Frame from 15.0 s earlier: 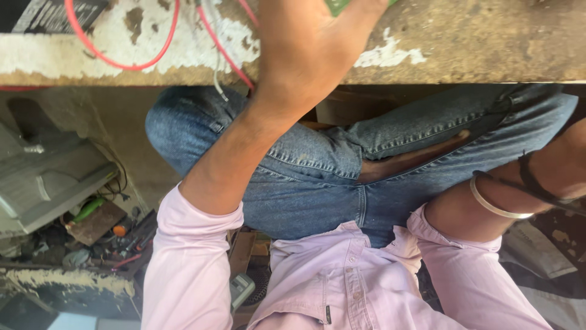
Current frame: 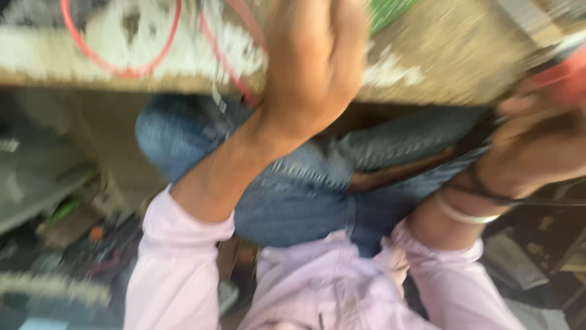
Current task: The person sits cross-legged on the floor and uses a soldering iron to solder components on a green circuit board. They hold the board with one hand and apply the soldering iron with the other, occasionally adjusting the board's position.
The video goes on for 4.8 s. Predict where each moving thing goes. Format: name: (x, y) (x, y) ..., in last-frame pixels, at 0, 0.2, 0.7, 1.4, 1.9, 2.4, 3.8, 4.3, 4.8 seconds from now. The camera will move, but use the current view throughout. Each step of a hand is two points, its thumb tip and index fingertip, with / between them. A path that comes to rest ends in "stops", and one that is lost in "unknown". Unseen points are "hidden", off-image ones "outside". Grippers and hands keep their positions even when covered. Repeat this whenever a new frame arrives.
small green circuit board: (390, 11) outside outside outside outside outside outside outside outside
red-handled soldering iron: (560, 75) (505, 74) (552, 55) (528, 57) (525, 59) (524, 60) (535, 52) stops
right hand: (573, 83)/(549, 78) (561, 94)/(529, 84) outside/(579, 63) outside/(554, 62) (581, 77)/(557, 61) (577, 78)/(553, 62) outside/(548, 62) (581, 77)/(545, 63) (570, 81)/(545, 64)

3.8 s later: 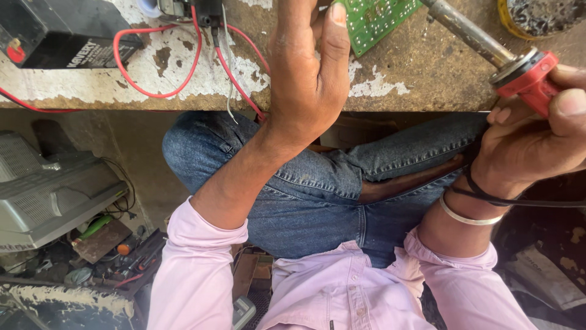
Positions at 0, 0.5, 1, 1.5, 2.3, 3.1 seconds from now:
small green circuit board: (377, 15) (377, 24) (375, 27) (378, 30) (370, 47) (367, 51)
red-handled soldering iron: (529, 78) (530, 78) (532, 76) (541, 80) stops
left hand: (339, 14)/outside (342, 16)/outside (343, 16)/(349, 2) (347, 16)/(345, 23) (358, 28)/(352, 44) (356, 27)/(344, 68)
right hand: (581, 100)/(542, 86) (576, 99)/(542, 86) (568, 102)/(544, 87) outside/(540, 103) (578, 110)/(536, 126) outside/(551, 112)

